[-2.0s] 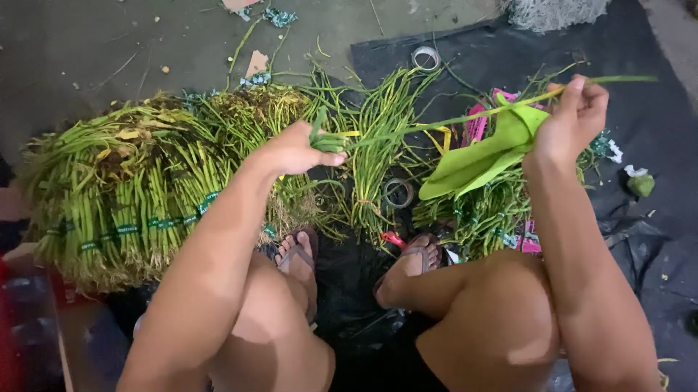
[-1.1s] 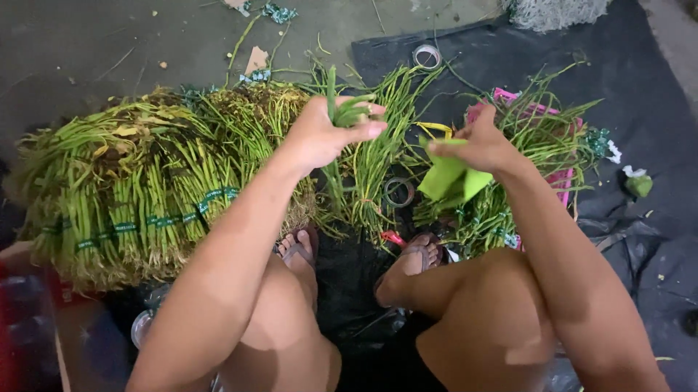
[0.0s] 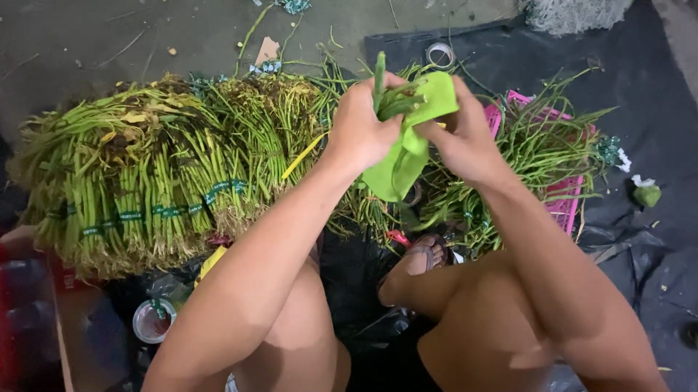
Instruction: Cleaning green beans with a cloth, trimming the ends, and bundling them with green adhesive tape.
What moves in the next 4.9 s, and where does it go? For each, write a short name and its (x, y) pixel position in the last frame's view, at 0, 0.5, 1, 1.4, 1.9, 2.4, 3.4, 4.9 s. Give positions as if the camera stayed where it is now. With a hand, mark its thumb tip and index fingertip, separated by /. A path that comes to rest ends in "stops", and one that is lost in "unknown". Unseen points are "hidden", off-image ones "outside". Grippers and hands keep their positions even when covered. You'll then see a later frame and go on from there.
bunch of long green beans: (390, 101) (386, 100) (387, 100) (382, 92) (335, 93) (234, 98) (368, 102) (408, 96)
lime green cloth: (409, 139) (415, 136) (411, 142) (412, 158) (423, 173) (455, 190) (440, 189) (427, 173)
left hand: (405, 120)/(414, 99) (414, 99)/(412, 103) (421, 103)/(413, 93) (412, 98)/(405, 88) (363, 68)/(361, 65) (225, 61)/(236, 67) (400, 110)/(400, 96) (422, 102)/(435, 97)
right hand: (416, 128)/(416, 95) (428, 108)/(414, 96) (426, 107)/(416, 103) (419, 108)/(429, 118) (417, 124)/(441, 144) (458, 136)/(476, 157) (416, 140)/(404, 121) (424, 112)/(423, 118)

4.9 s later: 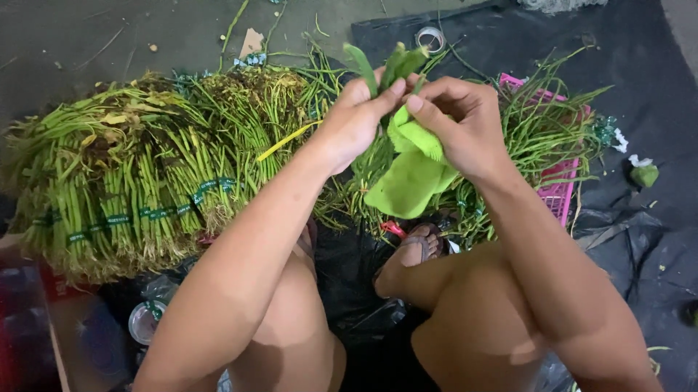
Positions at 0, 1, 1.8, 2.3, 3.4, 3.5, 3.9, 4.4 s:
bunch of long green beans: (390, 85) (365, 73) (306, 104) (299, 105) (330, 124) (342, 130) (308, 108) (287, 94)
lime green cloth: (412, 166) (417, 161) (466, 162) (472, 158) stops
roll of green printed tape: hidden hidden (397, 181) (396, 181) (384, 153) (392, 152) (367, 136) (346, 133)
left hand: (406, 91)/(420, 84) (378, 75)/(390, 99) (325, 77)/(330, 101) (334, 114)/(331, 109) (372, 160)/(361, 131) (369, 164)/(365, 134) (346, 127)/(350, 107) (324, 96)/(329, 106)
right hand: (407, 101)/(407, 107) (407, 100)/(412, 97) (432, 193)/(449, 190) (400, 210)/(399, 197) (396, 169)/(391, 146) (399, 167)/(391, 138) (394, 169)/(386, 131) (383, 147)/(369, 106)

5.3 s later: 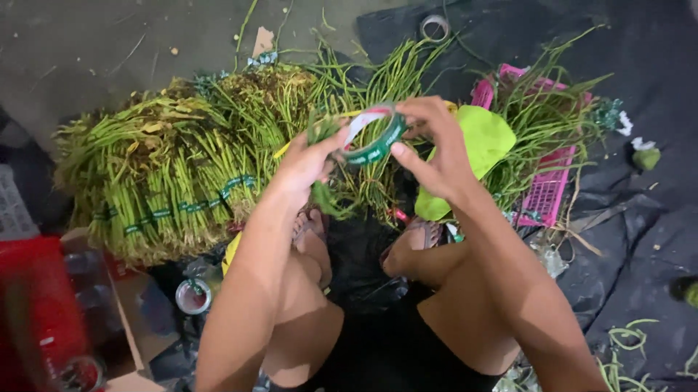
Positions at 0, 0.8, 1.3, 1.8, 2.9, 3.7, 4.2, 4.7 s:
bunch of long green beans: (323, 139) (352, 151) (361, 139) (336, 135) (334, 144) (336, 137) (332, 135) (331, 134)
roll of green printed tape: (373, 136) (401, 129) (396, 115) (387, 128) (378, 172) (378, 163) (371, 164) (367, 164)
left hand: (346, 131)/(344, 137) (387, 166)/(381, 160) (391, 151)/(386, 144) (364, 141)/(363, 139) (366, 147)/(353, 156) (366, 138)/(356, 151) (361, 137)/(350, 150) (359, 133)/(347, 148)
right hand: (390, 143)/(398, 109) (434, 135)/(438, 104) (430, 120)/(432, 111) (401, 140)/(414, 115) (380, 168)/(392, 163) (384, 155)/(390, 149) (374, 156)/(382, 152) (373, 159)/(384, 156)

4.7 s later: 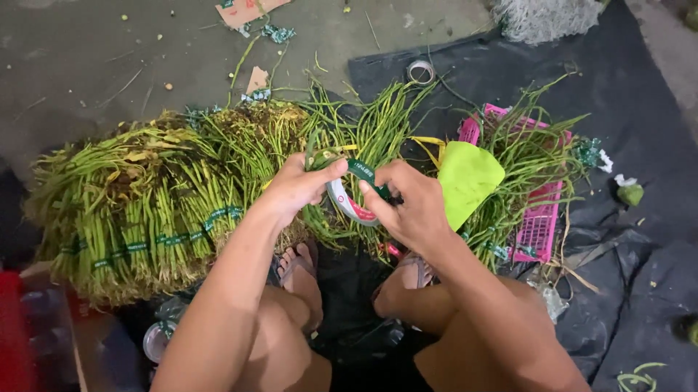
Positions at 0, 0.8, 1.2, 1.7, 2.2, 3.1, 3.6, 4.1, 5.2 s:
bunch of long green beans: (320, 160) (319, 160) (330, 161) (335, 157) (332, 153) (300, 138) (309, 145) (326, 160) (387, 134)
roll of green printed tape: (358, 192) (356, 196) (364, 197) (376, 189) (371, 187) (326, 123) (329, 122) (362, 161) hidden
left hand: (349, 160)/(336, 175) (347, 159)/(339, 172) (363, 169)/(348, 178) (377, 166)/(363, 172) (366, 161)/(348, 174) (320, 123)/(316, 139) (331, 138)/(327, 155) (353, 144)/(348, 154) (403, 164)/(364, 109)
right hand: (363, 186)/(375, 182) (386, 198)/(377, 194) (400, 199)/(390, 196) (413, 181)/(411, 179) (403, 179)/(392, 168) (402, 191)/(400, 199) (428, 184)/(422, 187) (436, 117)/(446, 104) (381, 145)/(375, 136)

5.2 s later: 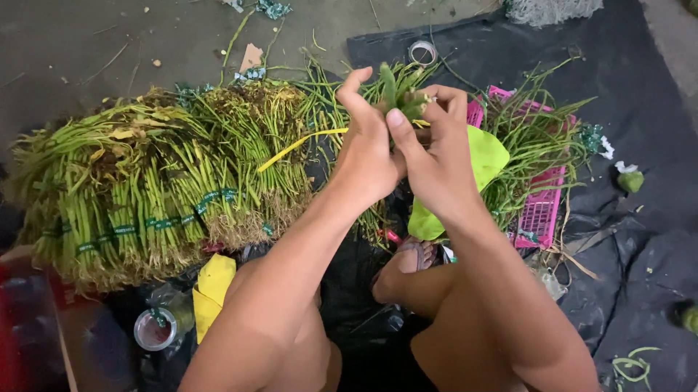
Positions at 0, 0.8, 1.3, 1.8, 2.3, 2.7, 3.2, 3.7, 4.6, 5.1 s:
bunch of long green beans: (400, 103) (427, 105) (387, 95) (412, 114) (415, 145) (409, 150) (411, 157) (420, 162) (401, 142) (395, 129)
roll of green printed tape: hidden hidden (416, 163) (405, 179) (395, 194) (387, 205) hidden hidden (391, 173) (394, 188)
left hand: (416, 138)/(375, 75) (428, 128)/(418, 118) (388, 93)/(387, 80) (415, 116)/(416, 110) (406, 144)/(399, 169) (417, 153)/(410, 158) (418, 156)/(399, 180) (436, 157)/(442, 153) (403, 137)/(404, 153) (395, 118)/(403, 131)
right hand: (395, 115)/(387, 106) (452, 77)/(433, 85) (474, 100)/(475, 63) (431, 123)/(438, 99) (433, 119)/(449, 94) (428, 128)/(437, 85) (425, 136)/(426, 152) (446, 138)/(438, 122) (488, 99)/(438, 92) (391, 174)/(388, 176)

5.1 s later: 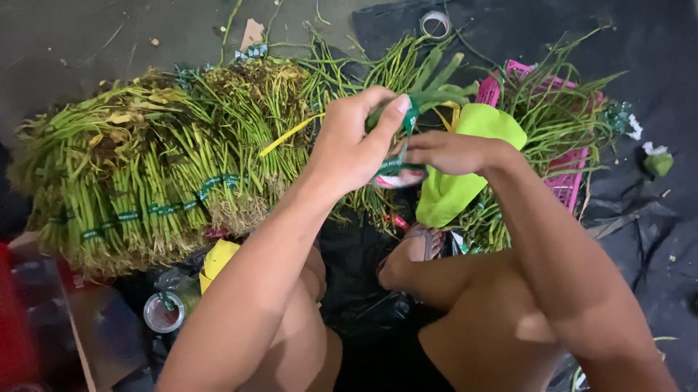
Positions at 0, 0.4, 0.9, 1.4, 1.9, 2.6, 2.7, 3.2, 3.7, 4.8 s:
bunch of long green beans: (399, 110) (409, 109) (424, 189) (401, 161) (344, 94) (328, 81) (351, 109) (399, 201) (379, 158) (346, 112)
roll of green printed tape: (399, 173) (398, 181) (406, 120) (435, 41) (439, 99) (372, 154) (368, 151) (414, 104) (445, 70) (382, 161)
left hand: (400, 97)/(408, 112) (405, 105)/(412, 107) (421, 173)/(416, 176) (392, 164)/(388, 143) (331, 93)/(334, 90) (306, 75)/(335, 72) (329, 95)/(357, 102) (388, 191)/(401, 205) (374, 157)/(371, 159) (324, 106)/(352, 101)
right hand: (396, 159)/(393, 160) (410, 162)/(389, 161) (420, 90)/(396, 104) (448, 74)/(495, 0) (457, 126)/(484, 55) (383, 217)/(368, 174) (378, 235)/(358, 160) (409, 152)/(392, 71) (455, 124)/(417, 76) (393, 151)/(365, 153)

